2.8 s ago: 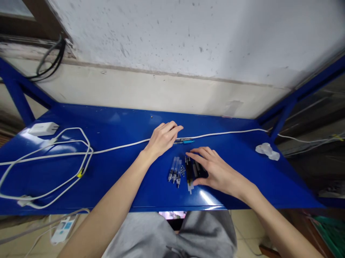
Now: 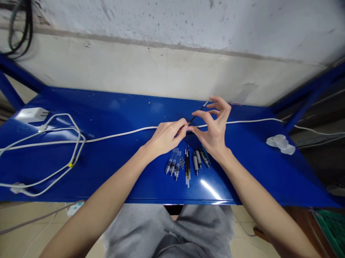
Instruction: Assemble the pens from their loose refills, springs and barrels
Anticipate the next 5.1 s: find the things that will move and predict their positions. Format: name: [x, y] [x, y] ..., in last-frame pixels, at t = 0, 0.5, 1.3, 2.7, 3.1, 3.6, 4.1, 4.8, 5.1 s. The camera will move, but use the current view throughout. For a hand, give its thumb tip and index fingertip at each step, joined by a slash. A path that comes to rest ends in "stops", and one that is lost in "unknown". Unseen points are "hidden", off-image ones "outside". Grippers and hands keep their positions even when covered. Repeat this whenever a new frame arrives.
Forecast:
black ink refill: [198, 113] [189, 120] hidden hidden hidden hidden hidden hidden hidden
left hand: [185, 127]/[185, 131] [181, 123]/[182, 125] [180, 128]/[183, 131] [182, 119]/[177, 127] [180, 117]/[175, 126] [181, 122]/[178, 130] [181, 126]/[182, 130] [183, 127]/[184, 131] [183, 126]/[184, 125]
right hand: [187, 125]/[191, 113] [200, 115]/[196, 114] [186, 126]/[189, 130] [185, 155]/[183, 154] [183, 152]/[180, 152] [184, 133]/[181, 134] [186, 124]/[186, 126] [186, 128]/[190, 137] [194, 118]/[192, 127]

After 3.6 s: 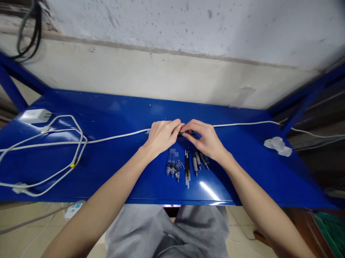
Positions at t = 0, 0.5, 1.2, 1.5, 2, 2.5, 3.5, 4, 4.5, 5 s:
light blue pen top: [206, 158] [206, 158] [206, 158] [206, 158] [206, 158] [210, 154] [188, 124] stops
left hand: [182, 124]/[178, 131] [181, 127]/[181, 132] [183, 129]/[184, 133] [183, 127]/[184, 127] [183, 129]/[184, 133] [183, 130]/[185, 132] [180, 128]/[180, 128] [182, 126]/[182, 128] [182, 124]/[181, 125] [178, 131]/[190, 118]
right hand: [184, 134]/[181, 135] [186, 126]/[186, 127] [186, 129]/[190, 138] [194, 120]/[192, 129] [210, 172]/[206, 139] [212, 161]/[207, 150] [194, 115]/[192, 122] [197, 118]/[195, 120] [194, 121]/[193, 121] [189, 133]/[182, 132]

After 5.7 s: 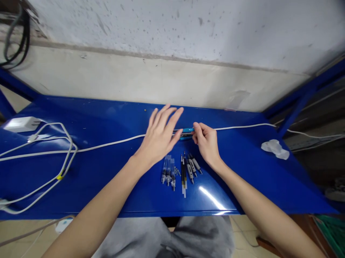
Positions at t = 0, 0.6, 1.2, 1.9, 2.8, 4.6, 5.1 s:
clear pen barrel: [177, 131] [177, 131] [182, 135] [179, 135] [172, 144] hidden hidden
light blue pen top: [188, 130] [187, 131] [188, 135] [185, 135] [186, 143] stops
left hand: [180, 131]/[186, 115] [175, 132]/[173, 134] [184, 137]/[181, 139] [183, 137]/[179, 137] [176, 145]/[173, 145] [178, 139]/[169, 145] [177, 138]/[170, 146]
right hand: [195, 123]/[194, 137] [189, 127]/[189, 139] [188, 129]/[191, 146] [186, 135]/[185, 140] [180, 144]/[179, 142] unknown

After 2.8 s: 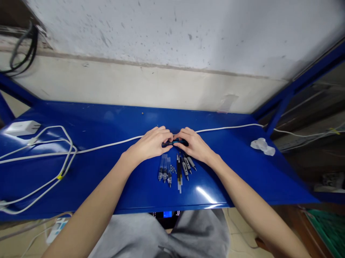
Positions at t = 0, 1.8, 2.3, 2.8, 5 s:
left hand: [171, 145]/[169, 145] [172, 139]/[165, 144] stops

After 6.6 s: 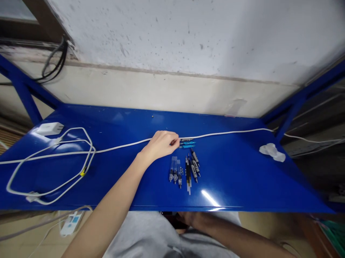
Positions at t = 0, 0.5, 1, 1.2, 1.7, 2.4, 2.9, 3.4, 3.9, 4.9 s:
clear pen barrel: [171, 170] [171, 170] [171, 170] [171, 170] [171, 170] [171, 170] [171, 170] [171, 170] [171, 170] [171, 178]
left hand: [177, 140]/[171, 147] [178, 139]/[171, 147] [178, 139]/[172, 147] [179, 142]/[173, 149] [179, 145]/[174, 151] [179, 147]/[174, 152] [182, 146]/[175, 151] [181, 146]/[174, 152] [179, 146]/[173, 153] [171, 159]/[166, 162]

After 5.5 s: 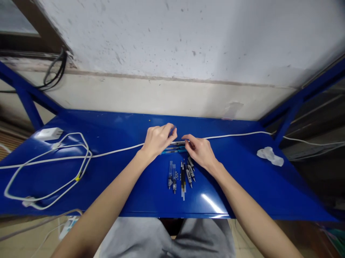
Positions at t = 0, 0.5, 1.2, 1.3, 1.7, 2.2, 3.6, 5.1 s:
black ink refill: hidden [180, 181] [180, 181] [180, 181] [180, 181] [187, 124] [185, 140] hidden
left hand: [173, 130]/[171, 131] [174, 134]/[175, 133] [179, 137]/[179, 136] [179, 137]/[179, 136] [179, 138]/[180, 137] [175, 137]/[179, 136] [178, 141]/[180, 142] [176, 139]/[178, 140]
right hand: [186, 142]/[181, 140] [183, 148]/[177, 137] [183, 197]/[179, 155] [182, 198]/[177, 155] [183, 194]/[176, 155] [181, 135]/[198, 111] [187, 137]/[188, 133] [180, 156]/[182, 154]

